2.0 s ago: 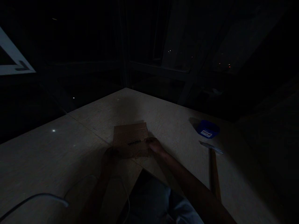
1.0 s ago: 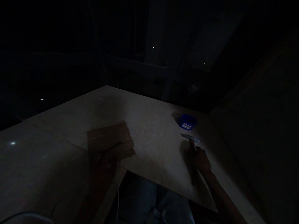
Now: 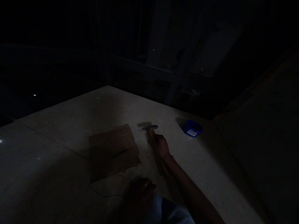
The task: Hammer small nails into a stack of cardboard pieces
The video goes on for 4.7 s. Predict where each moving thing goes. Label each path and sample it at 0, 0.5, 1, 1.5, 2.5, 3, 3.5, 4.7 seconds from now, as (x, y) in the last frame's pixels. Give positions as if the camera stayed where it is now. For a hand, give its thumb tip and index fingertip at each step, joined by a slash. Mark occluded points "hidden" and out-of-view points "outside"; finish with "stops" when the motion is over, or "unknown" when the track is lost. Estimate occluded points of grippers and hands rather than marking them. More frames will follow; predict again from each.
wooden-handled hammer: (156, 142) (139, 137) (138, 137) (135, 138) (126, 139) stops
bunch of small dark nails: (120, 153) (120, 153) (120, 153) (120, 153) (112, 155) (107, 155) stops
left hand: (150, 192)/(156, 187) (149, 191)/(154, 185) (149, 188)/(154, 184) (146, 182)/(150, 176) (124, 170)/(127, 160) (121, 171)/(122, 159) stops
right hand: (154, 139)/(153, 140) (139, 136)/(139, 134) (138, 136)/(138, 135) (135, 138)/(135, 135) (116, 156)/(111, 156) (112, 155)/(106, 153) (115, 156)/(109, 158) (116, 155)/(113, 158)

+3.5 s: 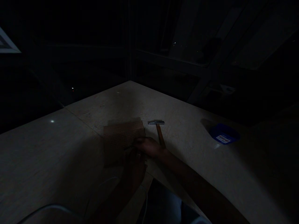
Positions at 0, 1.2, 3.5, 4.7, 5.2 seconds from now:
bunch of small dark nails: (131, 147) (132, 147) hidden (147, 132) (144, 132)
right hand: (138, 148)/(133, 149) (139, 147)/(137, 150) (129, 150)/(127, 150) (150, 130)/(148, 131) (126, 147)/(127, 145)

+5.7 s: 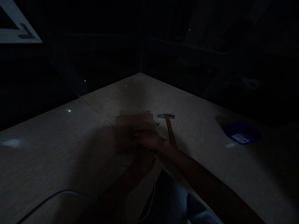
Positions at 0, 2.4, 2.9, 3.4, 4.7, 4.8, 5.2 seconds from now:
stack of brown cardboard pieces: (134, 133) (137, 135) (134, 136) (131, 136) (228, 172) (234, 176) (240, 176)
left hand: (153, 156)/(153, 148) (127, 134)/(127, 131) unknown
right hand: (138, 142)/(132, 145) (153, 138)/(154, 133) (149, 142)/(152, 134) (145, 139)/(149, 136) (267, 189)/(258, 181) (277, 195)/(267, 187) (276, 194)/(272, 189)

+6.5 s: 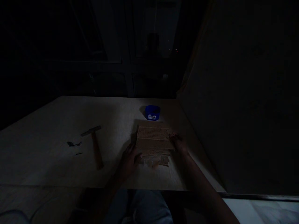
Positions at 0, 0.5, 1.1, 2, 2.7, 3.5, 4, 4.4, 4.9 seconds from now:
wooden-handled hammer: (96, 145) (96, 145) (96, 145) (96, 145) (96, 145) (94, 146) (89, 145) (94, 144) (150, 139)
stack of brown cardboard pieces: (154, 142) (151, 143) (148, 145) (147, 145) (148, 147) stops
single small nail: (79, 154) (79, 154) (79, 154) (79, 154) (79, 154) (79, 154) (79, 154) (78, 157) (87, 148)
left hand: (140, 154)/(141, 145) (136, 158)/(134, 145) (138, 161)/(140, 150) (141, 163)/(139, 150) (137, 163)/(129, 147) (98, 158)/(96, 154) (94, 152)/(95, 158) (74, 160)/(76, 155) (82, 149)/(87, 148)
right hand: (170, 134)/(172, 134) (167, 138)/(170, 136) (160, 144)/(164, 136) (157, 154)/(162, 136) (167, 143)/(167, 140) (173, 145)/(173, 144) (81, 143)/(84, 147) (81, 145)/(84, 146) (139, 143)/(145, 139)

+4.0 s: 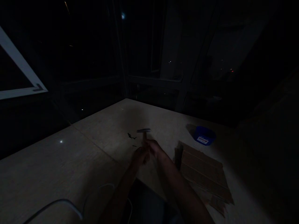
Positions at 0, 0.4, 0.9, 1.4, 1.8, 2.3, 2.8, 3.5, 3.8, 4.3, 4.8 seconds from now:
wooden-handled hammer: (145, 141) (146, 142) (213, 164) (259, 211) (242, 204) (238, 204) (225, 195) (229, 200) (230, 200) (231, 201) (238, 204)
stack of brown cardboard pieces: (203, 174) (203, 174) (203, 174) (203, 174) (202, 168) (198, 167) (196, 164) (196, 166) stops
single small nail: (135, 146) (134, 146) (143, 143) hidden hidden hidden hidden hidden (202, 175) (209, 177) (210, 178)
left hand: (150, 149)/(148, 154) (132, 148)/(133, 144) (142, 143)/(143, 143) (186, 166)/(187, 168) (188, 169)/(187, 171) (183, 170)/(182, 172) (194, 179)/(193, 183) (198, 171)/(194, 175) (202, 174)/(202, 174) (207, 177)/(209, 178) (205, 178)/(209, 180)
right hand: (144, 137)/(144, 142) (141, 139)/(144, 141) (203, 162)/(205, 160) (246, 198)/(244, 196) (232, 200)/(229, 185) (230, 203)/(229, 185) (216, 195)/(212, 181) (217, 193)/(214, 181) (217, 193)/(214, 181) (219, 194)/(217, 183) (228, 195)/(229, 196)

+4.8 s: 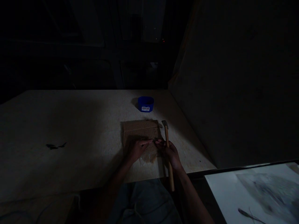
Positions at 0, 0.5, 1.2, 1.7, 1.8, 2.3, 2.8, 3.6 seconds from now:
wooden-handled hammer: (168, 149) (170, 150) (171, 152) (171, 151) (170, 151) (168, 152) (172, 153) (165, 160)
left hand: (150, 143)/(154, 142) (151, 143)/(155, 141) (147, 137)/(147, 135) (150, 141)/(153, 140) (150, 141)/(153, 140) (151, 143)/(156, 142) (152, 143)/(155, 138) (151, 145)/(149, 132)
right hand: (163, 146)/(165, 145) (166, 146)/(167, 144) (167, 147)/(168, 146) (163, 146)/(165, 142) (163, 146)/(164, 142) (162, 147)/(163, 143) (165, 151)/(166, 150) (164, 163)/(162, 164)

